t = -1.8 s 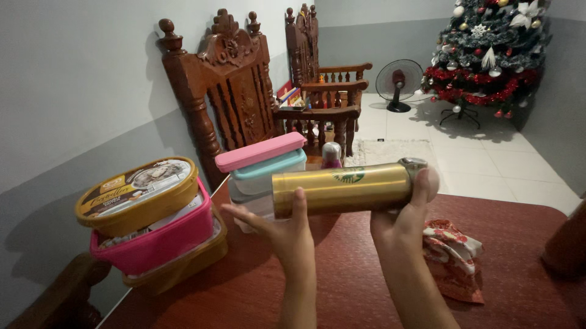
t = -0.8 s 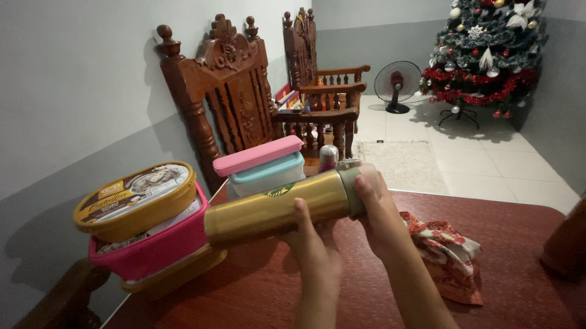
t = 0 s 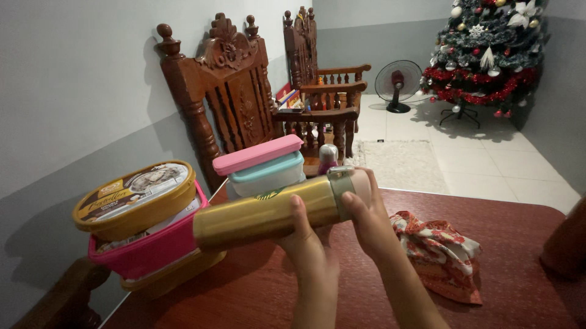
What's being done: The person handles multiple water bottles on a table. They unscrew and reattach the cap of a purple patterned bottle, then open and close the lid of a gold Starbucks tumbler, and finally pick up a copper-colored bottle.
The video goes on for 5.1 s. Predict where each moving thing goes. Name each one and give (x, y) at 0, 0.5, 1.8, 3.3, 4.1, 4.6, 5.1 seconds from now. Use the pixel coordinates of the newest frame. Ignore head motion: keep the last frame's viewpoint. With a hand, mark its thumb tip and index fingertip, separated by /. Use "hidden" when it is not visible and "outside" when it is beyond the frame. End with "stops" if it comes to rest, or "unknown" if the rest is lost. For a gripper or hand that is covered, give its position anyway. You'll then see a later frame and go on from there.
left hand: (297, 201)/(269, 212) (286, 199)/(281, 211) (297, 196)/(255, 208) (287, 198)/(265, 213) stops
right hand: (343, 194)/(342, 177) (338, 228)/(345, 174) (364, 179)/(341, 185) (361, 184)/(347, 203) (362, 210)/(353, 179) (357, 192)/(359, 166) (343, 209)/(349, 180)

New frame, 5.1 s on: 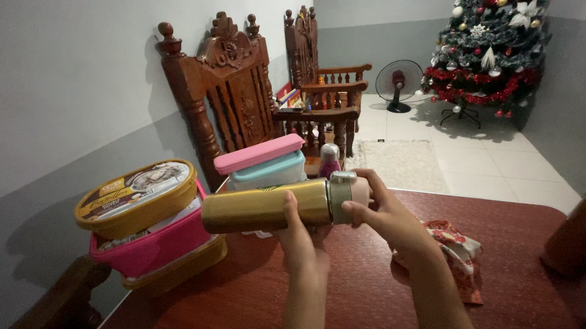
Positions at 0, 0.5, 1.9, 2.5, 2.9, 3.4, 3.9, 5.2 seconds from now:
gold Starbucks tumbler body: (266, 207) (269, 208) (280, 205) (260, 206) (260, 199) (246, 202) (269, 204) (265, 202)
gray-green and pink tumbler lid: (348, 198) (348, 200) (349, 204) (349, 200) (353, 201) (369, 186) (362, 184) (360, 182)
left hand: (290, 196)/(266, 213) (281, 197)/(291, 196) (289, 195)/(308, 205) (286, 195)/(263, 206) (289, 192)/(261, 203) (216, 206)/(244, 197) (229, 197)/(276, 183) (228, 208)/(261, 199)
right hand: (344, 207)/(350, 179) (344, 229)/(345, 180) (371, 239)/(349, 191) (351, 191)/(341, 182) (349, 223)/(345, 180) (383, 212)/(374, 161) (383, 204)/(355, 170) (381, 197)/(357, 172)

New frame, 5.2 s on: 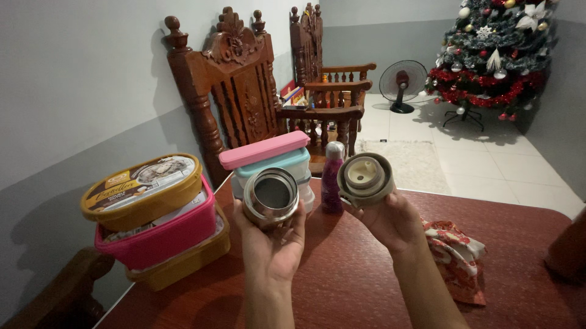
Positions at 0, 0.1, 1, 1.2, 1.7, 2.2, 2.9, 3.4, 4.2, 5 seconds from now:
gold Starbucks tumbler body: (270, 198) (270, 198) (267, 203) (267, 203) (263, 206) (255, 207) (256, 199) (266, 196) (259, 200) (267, 200)
gray-green and pink tumbler lid: (365, 180) (365, 180) (363, 178) (363, 178) (363, 176) (352, 186) (350, 193) (355, 198) (343, 192) (355, 194)
left hand: (233, 204)/(266, 196) (234, 204)/(266, 195) (231, 212)/(263, 201) (232, 213)/(264, 200) (236, 204)/(260, 211) (255, 199)/(276, 202) (280, 190)/(252, 207) (293, 194)/(264, 199) (278, 193)/(264, 206) (296, 190)/(267, 202)
right hand: (387, 196)/(362, 170) (389, 195)/(364, 169) (383, 191)/(362, 165) (383, 192)/(362, 166) (386, 187)/(362, 163) (380, 180)/(349, 161) (365, 186)/(344, 167) (358, 179)/(344, 176) (349, 226)/(344, 166) (375, 180)/(361, 211)

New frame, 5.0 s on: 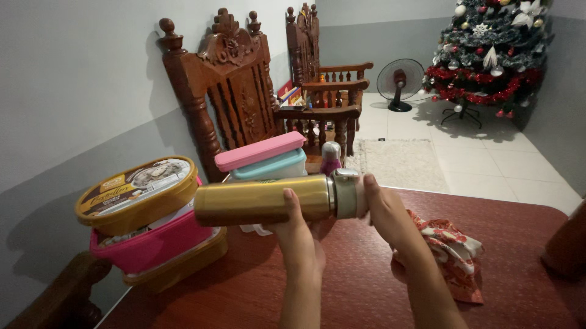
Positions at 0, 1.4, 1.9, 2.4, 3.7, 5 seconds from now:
right hand: (371, 179)/(357, 210) (356, 197)/(354, 172) (354, 202)/(357, 175) (354, 196)/(358, 177) (349, 217)/(343, 174) (339, 223)/(349, 171)

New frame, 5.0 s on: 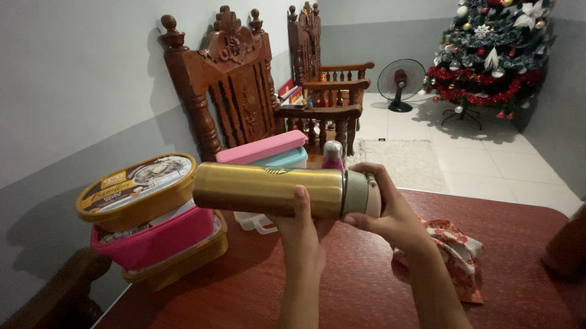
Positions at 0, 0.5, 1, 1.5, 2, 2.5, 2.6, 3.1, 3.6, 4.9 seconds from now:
left hand: (300, 193)/(260, 201) (289, 188)/(264, 199) (297, 191)/(261, 197) (308, 194)/(260, 195) (301, 195)/(267, 199) (313, 199)/(268, 204) (306, 198)/(272, 208) (299, 192)/(258, 208) (299, 193)/(263, 210) (291, 195)/(265, 205)
right hand: (343, 222)/(352, 170) (333, 226)/(344, 174) (349, 186)/(343, 189) (385, 173)/(374, 155) (387, 206)/(367, 165) (403, 171)/(375, 163) (403, 167)/(380, 147) (368, 181)/(355, 175) (382, 183)/(366, 158) (356, 222)/(354, 165)

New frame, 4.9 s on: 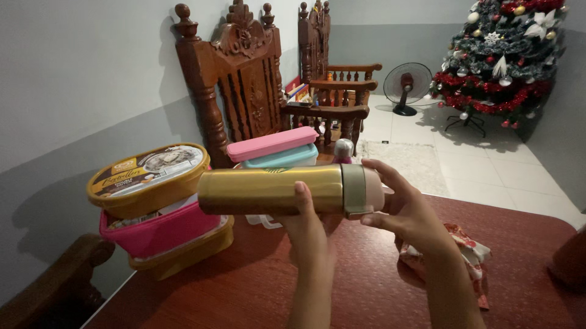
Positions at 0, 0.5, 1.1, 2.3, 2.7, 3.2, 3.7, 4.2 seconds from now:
gold Starbucks tumbler body: (271, 190) (266, 191) (269, 189) (273, 176) (270, 180) (312, 186) (355, 199) (378, 183)
gray-green and pink tumbler lid: (363, 189) (353, 192) (359, 194) (360, 199) (363, 199) (390, 189) (419, 182) (447, 137)
left hand: (298, 191)/(269, 200) (289, 185)/(269, 196) (296, 186)/(268, 194) (329, 194)/(290, 172) (318, 193)/(279, 176) (271, 181)/(237, 165) (312, 195)/(304, 198) (319, 192)/(314, 193)
right hand: (363, 220)/(362, 163) (348, 225)/(353, 165) (348, 213)/(359, 171) (374, 173)/(338, 184) (373, 173)/(341, 186) (401, 169)/(373, 178) (435, 168)/(412, 172) (406, 169)/(407, 161)

